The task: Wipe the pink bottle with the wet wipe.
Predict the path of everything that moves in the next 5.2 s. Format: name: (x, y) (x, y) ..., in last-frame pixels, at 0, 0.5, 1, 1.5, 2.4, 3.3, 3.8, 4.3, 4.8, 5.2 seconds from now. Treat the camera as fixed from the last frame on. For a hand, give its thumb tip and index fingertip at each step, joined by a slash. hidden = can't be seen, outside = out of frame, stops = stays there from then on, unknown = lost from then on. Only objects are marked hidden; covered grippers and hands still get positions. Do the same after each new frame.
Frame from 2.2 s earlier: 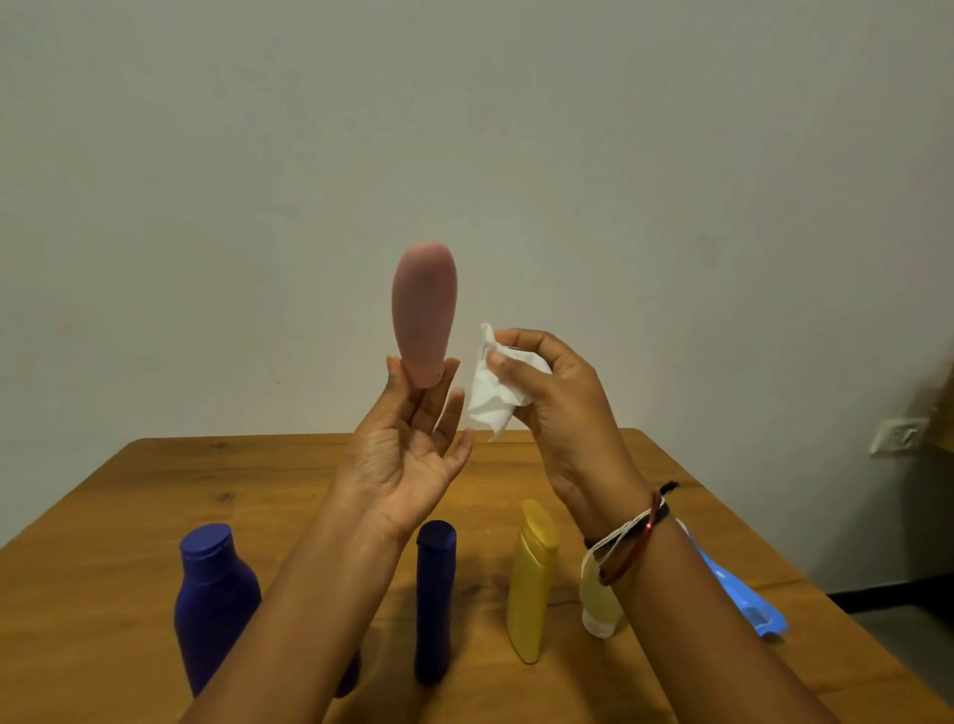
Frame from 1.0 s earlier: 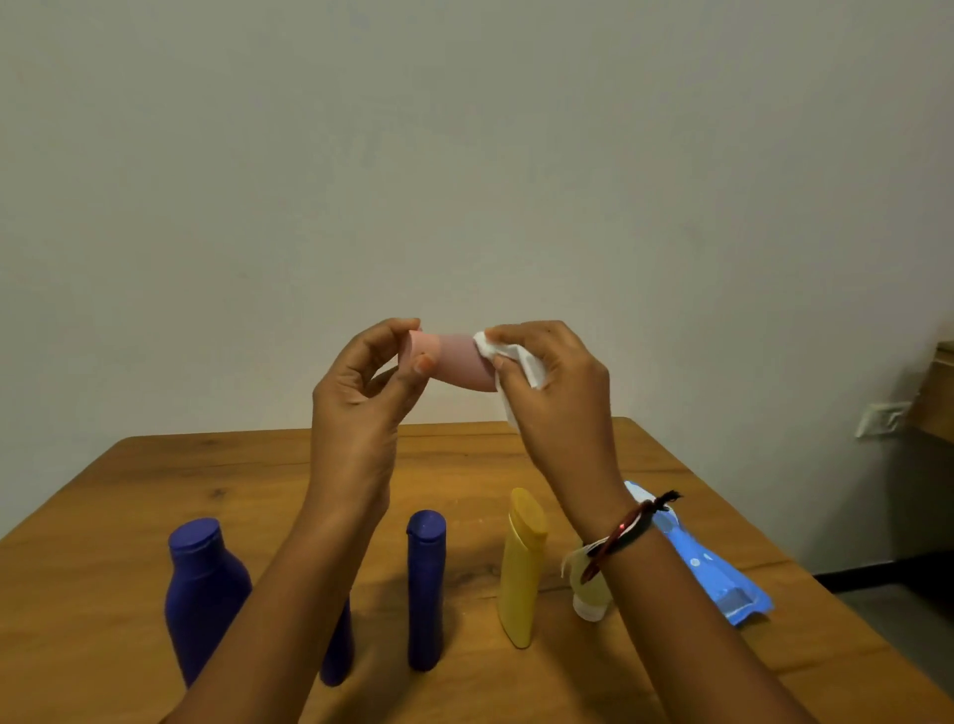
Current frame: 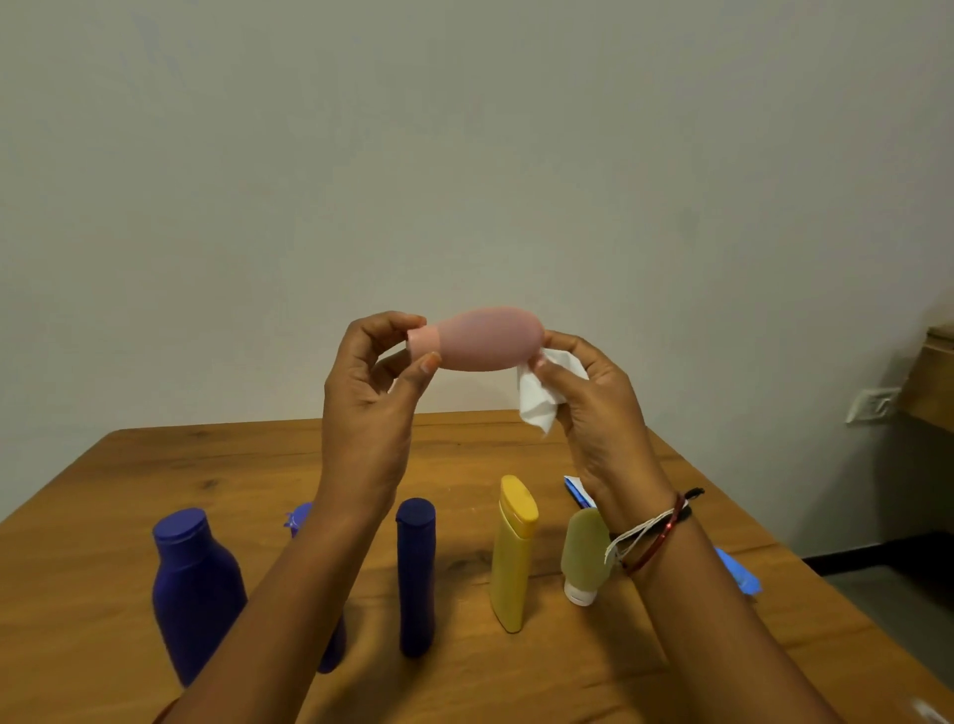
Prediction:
pink bottle: (479, 339) (467, 314) (479, 321) (474, 341) (466, 326) (457, 327) (436, 308) (439, 347) (444, 347) (434, 361)
white wet wipe: (544, 385) (535, 378) (487, 365) (525, 330) (511, 313) (507, 314) (463, 346) (462, 335) (518, 343) (461, 352)
left hand: (435, 357)/(419, 320) (435, 360)/(408, 324) (457, 368)/(437, 334) (443, 369)/(431, 363) (434, 357)/(460, 371) (422, 358)/(440, 362) (409, 348)/(430, 355) (437, 360)/(434, 333) (424, 372)/(395, 307) (436, 374)/(401, 301)
right hand: (530, 357)/(531, 337) (528, 351)/(531, 333) (479, 366)/(474, 329) (515, 334)/(516, 299) (502, 314)/(499, 287) (503, 319)/(490, 290) (465, 355)/(445, 324) (459, 346)/(445, 312) (507, 340)/(494, 315) (453, 356)/(442, 323)

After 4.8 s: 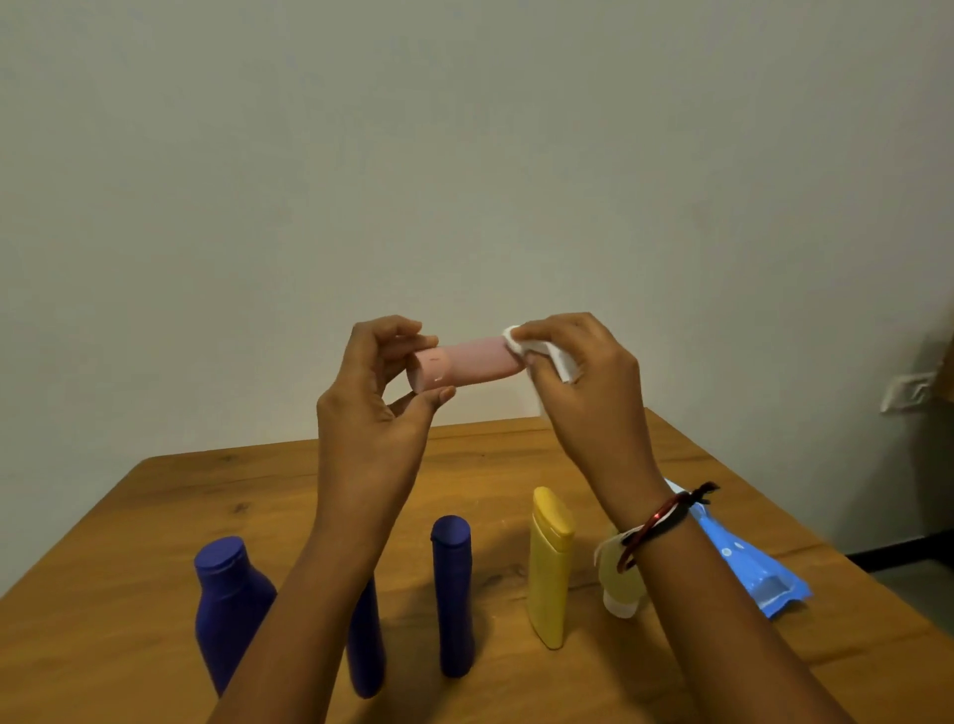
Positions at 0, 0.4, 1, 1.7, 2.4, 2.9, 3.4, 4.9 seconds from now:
pink bottle: (470, 363) (460, 377) (480, 384) (476, 379) (472, 373) (496, 370) (509, 368) (450, 335)
white wet wipe: (543, 354) (487, 367) (522, 370) (471, 393) (559, 363) (570, 353) (581, 343) (549, 388)
left hand: (451, 389)/(418, 326) (463, 390)/(425, 319) (473, 398)/(425, 324) (491, 410)/(407, 309) (462, 385)/(444, 334) (468, 402)/(468, 359) (476, 401)/(477, 360) (478, 380)/(467, 346)
right hand: (532, 351)/(517, 327) (479, 372)/(466, 338) (505, 365)/(488, 346) (497, 408)/(471, 394) (549, 354)/(535, 334) (558, 348)/(547, 329) (572, 336)/(558, 318) (528, 361)/(519, 337)

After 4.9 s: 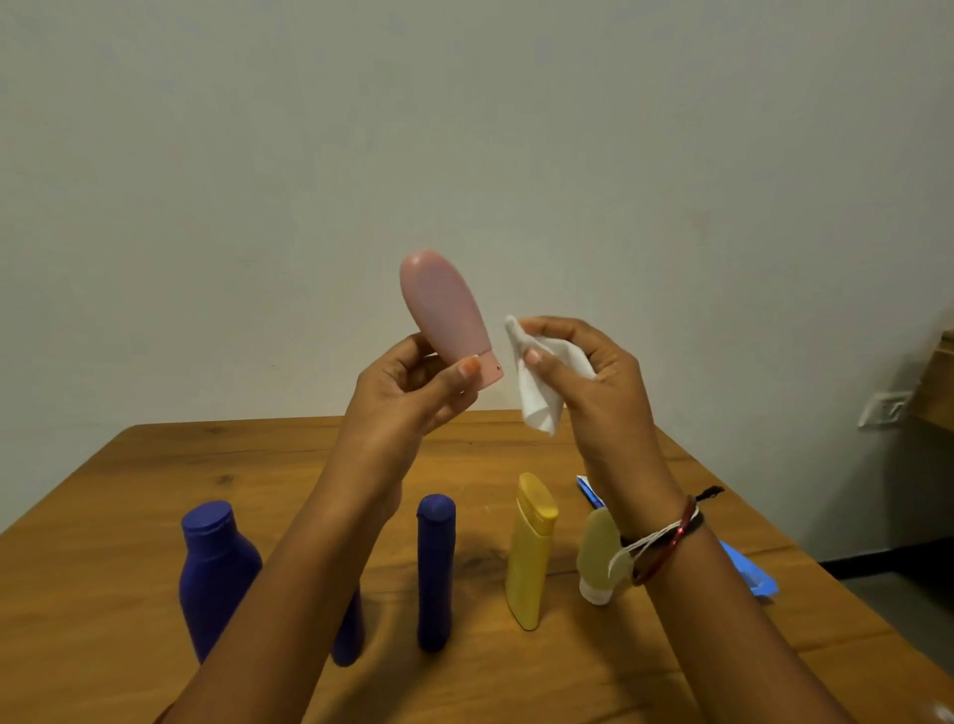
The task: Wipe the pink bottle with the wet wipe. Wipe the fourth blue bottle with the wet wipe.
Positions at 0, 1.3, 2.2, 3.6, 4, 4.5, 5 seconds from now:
pink bottle: (449, 316) (556, 456) (589, 638) (599, 677) stops
white wet wipe: (543, 375) (648, 419) (640, 492) (635, 497) (638, 487) (577, 407) (518, 372)
slim blue bottle: (435, 573) (435, 573) (435, 573) (432, 573) (432, 568) (420, 401) (428, 395)
left hand: (474, 361)/(465, 329) (593, 510)/(554, 444) (597, 685)/(591, 574) (443, 508)/(445, 471) (440, 513)/(437, 468) (361, 397)/(355, 362) (373, 453)/(349, 417)
right hand: (524, 347)/(516, 323) (628, 398)/(641, 380) (624, 475)/(627, 458) (616, 480)/(622, 465) (621, 472)/(627, 457) (565, 382)/(570, 365) (512, 370)/(508, 338)

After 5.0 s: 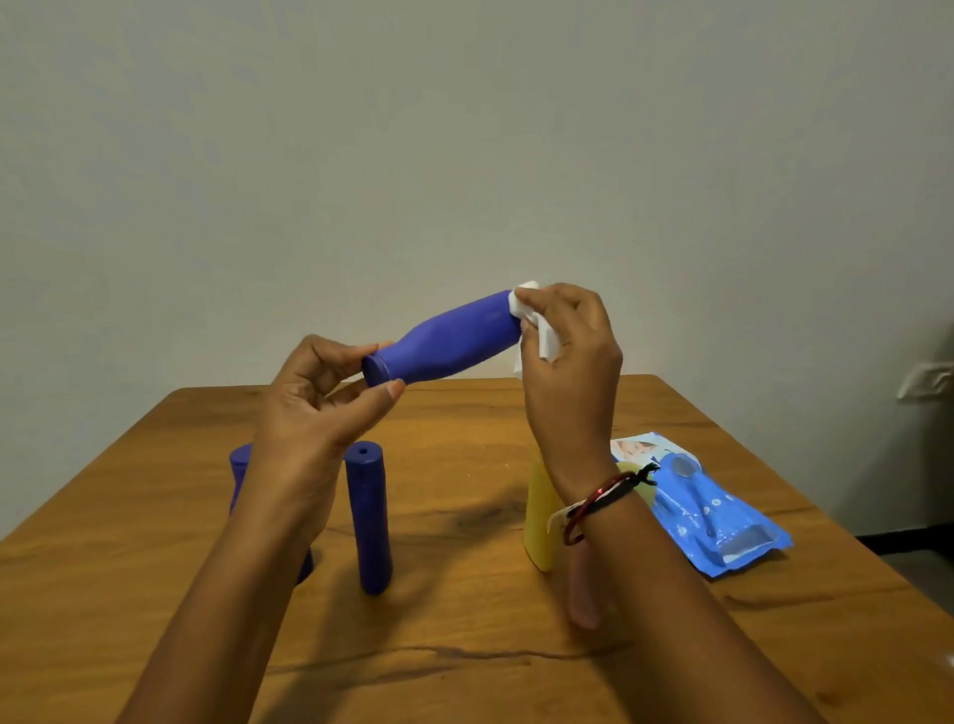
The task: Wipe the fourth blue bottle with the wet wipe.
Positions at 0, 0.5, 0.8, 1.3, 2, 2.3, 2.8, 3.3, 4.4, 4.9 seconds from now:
white wet wipe: (534, 322) (549, 338) (464, 386) (462, 385) (525, 364) (537, 353) (595, 356) (548, 371) (558, 380) (550, 380)
slim blue bottle: (447, 340) (474, 365) (503, 346) (506, 338) (494, 360) (498, 357) (521, 361) (504, 382) (523, 368) (525, 361)
left hand: (397, 390)/(375, 358) (422, 409)/(395, 379) (451, 413)/(427, 386) (446, 404)/(421, 382) (430, 392)/(422, 389) (429, 391)/(425, 383) (460, 395)/(443, 349) (444, 387)/(440, 341) (473, 376)/(475, 328) (507, 378)/(486, 322)
right hand: (528, 320)/(525, 289) (544, 342)/(534, 310) (456, 394)/(434, 352) (456, 391)/(438, 351) (521, 368)/(508, 330) (533, 355)/(525, 321) (587, 348)/(583, 317) (535, 370)/(525, 338) (540, 360)/(531, 335) (527, 366)/(529, 332)

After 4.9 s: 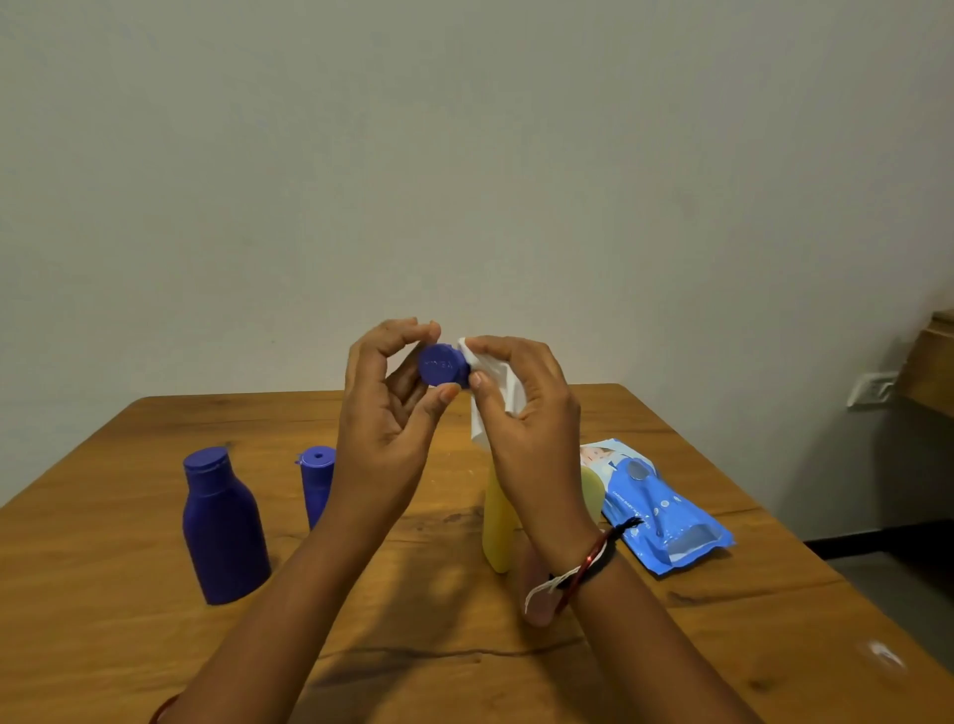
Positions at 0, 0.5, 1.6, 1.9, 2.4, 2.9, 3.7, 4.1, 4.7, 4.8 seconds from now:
white wet wipe: (493, 387) (480, 378) (502, 380) (467, 388) (460, 374) (440, 378) (467, 373) (516, 357) (552, 348) (543, 351)
slim blue bottle: (449, 366) (435, 361) (453, 384) (434, 388) (420, 371) (411, 373) (444, 371) (447, 349) (445, 341) (445, 338)
left hand: (451, 384)/(432, 331) (443, 378)/(430, 330) (411, 400)/(410, 356) (420, 401)/(414, 355) (413, 381)/(400, 338) (410, 390)/(398, 346) (412, 389)/(395, 339) (385, 371)/(379, 342) (367, 353)/(367, 332) (364, 350)/(367, 328)
right hand: (472, 372)/(474, 341) (459, 371)/(461, 333) (492, 377)/(481, 349) (447, 377)/(439, 350) (444, 366)/(436, 336) (422, 371)/(412, 335) (459, 375)/(442, 341) (514, 358)/(503, 328) (547, 324)/(541, 301) (532, 322)/(526, 302)

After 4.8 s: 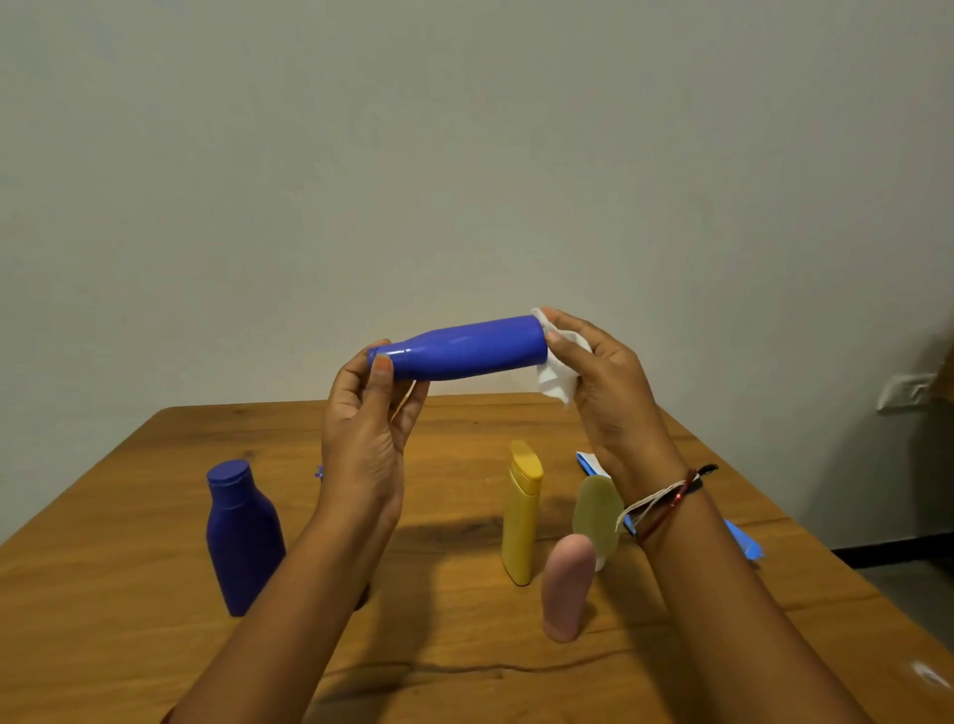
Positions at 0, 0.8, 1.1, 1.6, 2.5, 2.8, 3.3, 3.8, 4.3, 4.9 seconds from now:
white wet wipe: (560, 360) (557, 376) (543, 380) (470, 390) (562, 404) (542, 415) (508, 418) (476, 403) (517, 404) (559, 411)
slim blue bottle: (462, 349) (434, 345) (445, 346) (481, 289) (423, 374) (438, 450) (443, 483) (449, 484) (514, 506) (535, 505)
left hand: (382, 362)/(384, 340) (371, 335)/(362, 308) (373, 344)/(371, 327) (437, 351)/(427, 340) (404, 335)/(396, 312) (442, 403)/(430, 374) (455, 448)/(432, 381) (461, 454)/(440, 376) (477, 449)/(473, 399) (537, 505)/(529, 477)
right hand: (549, 332)/(543, 311) (549, 354)/(545, 339) (532, 357)/(530, 338) (459, 357)/(464, 334) (543, 381)/(539, 363) (526, 395)/(523, 378) (490, 399)/(480, 379) (467, 391)/(447, 375) (510, 397)/(487, 385) (547, 399)/(535, 390)

